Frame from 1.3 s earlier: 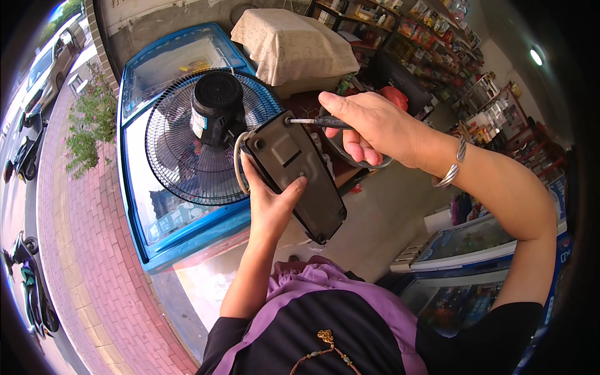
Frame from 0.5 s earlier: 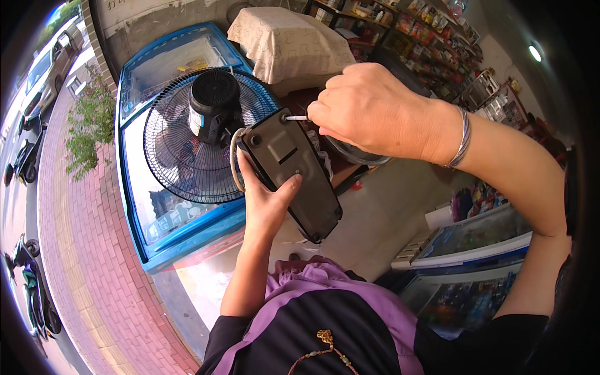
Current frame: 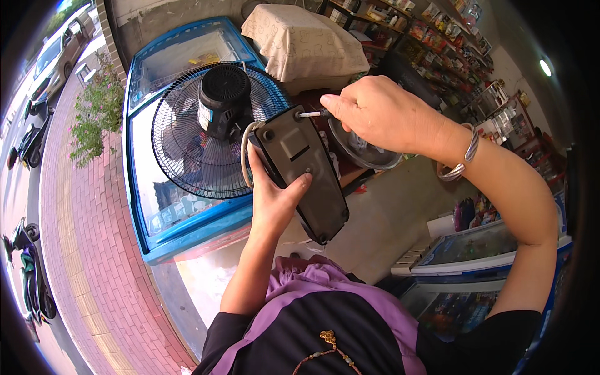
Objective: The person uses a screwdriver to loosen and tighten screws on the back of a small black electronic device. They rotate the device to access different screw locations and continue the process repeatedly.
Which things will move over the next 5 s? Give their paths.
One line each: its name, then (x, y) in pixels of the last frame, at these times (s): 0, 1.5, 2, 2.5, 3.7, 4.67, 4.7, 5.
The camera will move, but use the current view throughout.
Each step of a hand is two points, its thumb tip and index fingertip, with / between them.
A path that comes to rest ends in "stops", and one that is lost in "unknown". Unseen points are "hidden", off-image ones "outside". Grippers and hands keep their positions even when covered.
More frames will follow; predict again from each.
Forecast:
right hand: (323, 108)/(358, 121) (346, 121)/(349, 111) (330, 112)/(351, 121) (347, 121)/(332, 107) (351, 120)/(337, 107) (353, 121)/(343, 113) (349, 122)/(344, 114) (336, 122)/(343, 118)

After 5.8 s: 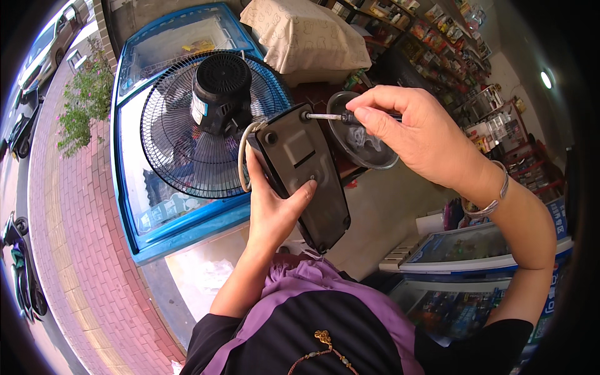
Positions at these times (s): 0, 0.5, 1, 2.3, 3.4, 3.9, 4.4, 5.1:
black-handled screwdriver: (348, 117) (348, 115) (346, 114) (350, 111) (349, 117) (358, 112) (321, 114) (320, 117)
right hand: (361, 115)/(360, 122) (369, 126)/(374, 112) (364, 118)/(374, 103) (359, 119)/(377, 100) (363, 123)/(376, 115) (377, 112)/(373, 99) (303, 118)/(319, 108) (310, 122)/(309, 103)

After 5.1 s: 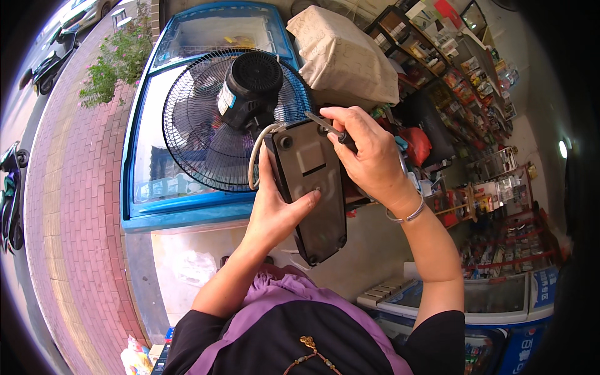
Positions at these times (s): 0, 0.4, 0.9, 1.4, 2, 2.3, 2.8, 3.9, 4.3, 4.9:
black electric table fan with rectangular base: (283, 153) (283, 151) (278, 150) (277, 151) (273, 161) (276, 159) (282, 165) stops
black-handled screwdriver: (341, 136) (346, 132) (343, 130) (362, 126) (309, 167) (314, 172) (340, 166) (349, 253) (333, 208) (323, 187)
left hand: (317, 195)/(270, 144) (319, 196)/(271, 145) (317, 192)/(270, 142) (313, 193)/(264, 142) (268, 190)/(223, 153) (269, 194)/(229, 156) (276, 191)/(250, 159) (271, 210)/(270, 177) (274, 209)/(272, 176) (287, 218)/(244, 150)
right hand: (331, 138)/(335, 120) (330, 133)/(343, 130) (329, 133)/(344, 127) (353, 127)/(362, 121) (306, 167)/(307, 167) (314, 175)/(312, 175) (332, 169)/(333, 167) (337, 260)/(342, 248) (334, 216)/(339, 200) (312, 186)/(325, 157)

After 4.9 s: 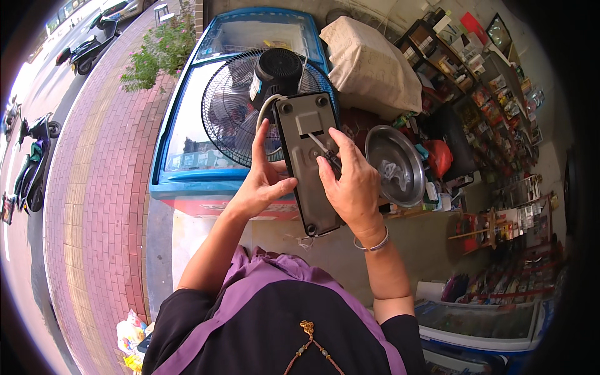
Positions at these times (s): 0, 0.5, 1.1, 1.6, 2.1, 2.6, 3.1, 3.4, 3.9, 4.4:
black electric table fan with rectangular base: (298, 136) (298, 137) (299, 135) (308, 128) (314, 134) (316, 131) (314, 131) (318, 135) (311, 135) (305, 135)
black-handled screwdriver: (331, 157) (319, 140) (355, 193) (347, 189) (355, 182) (348, 168) (336, 180) (384, 200) (378, 198) (391, 203)
left hand: (298, 183)/(269, 124) (294, 182)/(272, 118) (301, 177)/(273, 116) (313, 172)/(291, 125) (322, 178)/(303, 131) (328, 178)/(306, 132) (328, 177)/(304, 129) (324, 174)/(305, 127) (313, 171)/(297, 136) (297, 163)/(292, 143)
right hand: (322, 155)/(334, 130) (329, 159)/(319, 131) (342, 188)/(352, 180) (321, 187)/(356, 157) (329, 184)/(366, 161) (331, 186)/(363, 160) (331, 188)/(359, 144) (372, 192)/(375, 181) (372, 206)/(372, 192) (393, 205)/(392, 195)

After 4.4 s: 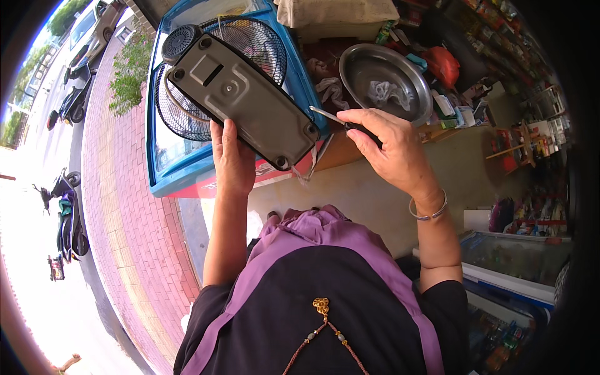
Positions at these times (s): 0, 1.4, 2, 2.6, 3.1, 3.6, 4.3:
black electric table fan with rectangular base: (230, 89) (224, 91) (228, 89) (230, 96) (224, 96) (221, 99) (221, 89)
black-handled screwdriver: (349, 126) (338, 166) (333, 114) (231, 68) (229, 66) (230, 57) (196, 52)
left hand: (227, 121)/(226, 102) (193, 124)/(247, 82) (204, 127)/(257, 97) (208, 129)/(268, 101) (209, 134)/(270, 105) (207, 135)/(264, 104) (219, 134)/(281, 115)
right hand: (353, 128)/(345, 116) (341, 172)/(334, 155) (340, 121)/(331, 103) (251, 60)/(234, 60) (223, 75)/(236, 54) (213, 64)/(242, 49) (200, 46)/(216, 30)

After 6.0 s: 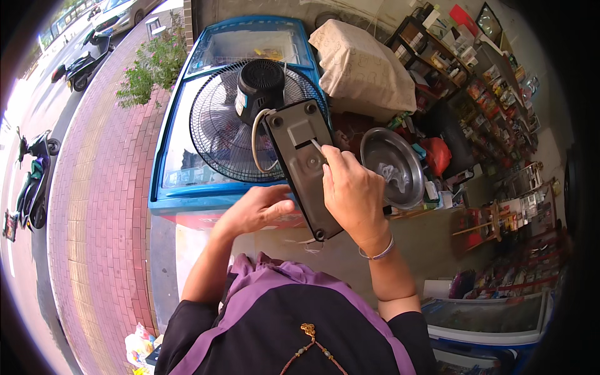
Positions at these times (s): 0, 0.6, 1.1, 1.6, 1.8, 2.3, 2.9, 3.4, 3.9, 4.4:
black electric table fan with rectangular base: (289, 142) (299, 144) (305, 138) (302, 136) (303, 135) (312, 136) (327, 162) (330, 159) (330, 157) (327, 152)
black-handled screwdriver: (322, 150) (333, 158) (331, 173) (332, 169) (336, 165) (341, 202) (339, 201) (343, 195) (329, 206) (346, 213)
left hand: (291, 206)/(290, 191) (278, 162)/(335, 101) (284, 161)/(338, 108) (282, 161)/(333, 106) (284, 157)/(334, 102) (293, 144)/(342, 93) (302, 165)/(362, 140) (312, 161)/(359, 135) (312, 156)/(363, 132) (306, 148)/(359, 128)
right hand: (328, 167)/(329, 151) (330, 166)/(341, 165) (318, 161)/(330, 174) (318, 155)/(329, 170) (320, 152)/(330, 168) (339, 205)/(346, 200) (341, 213)/(345, 215) (343, 207)/(348, 211) (339, 203)/(325, 199) (348, 209)/(339, 207)

